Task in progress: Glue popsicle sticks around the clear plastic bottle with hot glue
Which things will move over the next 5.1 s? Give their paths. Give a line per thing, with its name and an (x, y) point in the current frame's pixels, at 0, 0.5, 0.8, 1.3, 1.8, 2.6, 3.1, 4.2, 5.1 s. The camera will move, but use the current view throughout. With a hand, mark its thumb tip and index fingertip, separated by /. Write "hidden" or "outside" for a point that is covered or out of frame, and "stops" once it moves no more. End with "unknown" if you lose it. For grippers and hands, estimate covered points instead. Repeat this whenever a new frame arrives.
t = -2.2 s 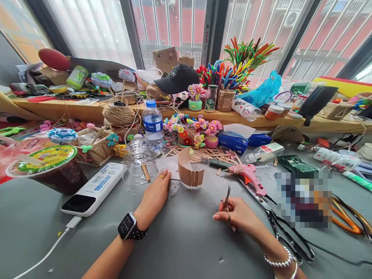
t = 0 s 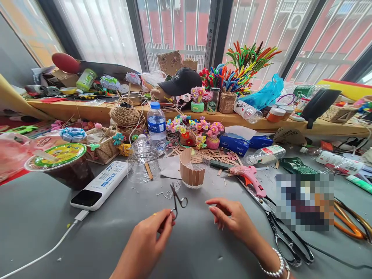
small silver scissors: (177, 200) (166, 176) stops
pink hot glue gun: (247, 174) (247, 174) (247, 174) (247, 174) (247, 174) (249, 171) (257, 166) (255, 168) (247, 175)
wooden popsicle stick: (220, 172) (220, 172) (220, 172) hidden hidden (220, 173) (229, 174) (216, 200) (210, 201)
left hand: (172, 219)/(175, 223) (166, 184)/(157, 172) (206, 215)/(215, 202) (225, 190)/(223, 175) (224, 189)/(223, 176) (218, 178)/(219, 175) (219, 173)/(219, 172) (207, 197)/(205, 198) (203, 202)/(204, 200)
right hand: (210, 208)/(205, 207) (209, 212)/(208, 218) (216, 209)/(216, 215) (260, 181)/(259, 185) (251, 180)/(259, 178) (257, 179)/(254, 179) (263, 177)/(260, 178) (260, 175)/(258, 177) (245, 185)/(252, 183)

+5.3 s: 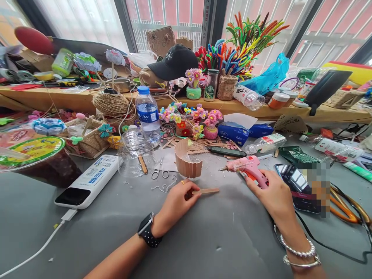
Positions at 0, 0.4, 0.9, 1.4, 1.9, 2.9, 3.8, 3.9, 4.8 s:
pink hot glue gun: (248, 166) (262, 163) (269, 160) (268, 159) (266, 160) (260, 163) (234, 174) (234, 174) (231, 174)
wooden popsicle stick: (208, 191) (210, 188) (237, 163) (227, 170) (227, 170) (227, 170) hidden hidden hidden
left hand: (199, 193)/(199, 194) (202, 192)/(203, 193) (229, 172)/(228, 170) (214, 137)/(213, 140) unknown
right hand: (248, 177)/(254, 174) (258, 173)/(266, 173) (265, 169)/(273, 171) (261, 169)/(270, 169) (259, 169)/(267, 170) (255, 173)/(263, 171) (235, 184)/(241, 181) (236, 183)/(241, 181) (235, 183)/(237, 180)

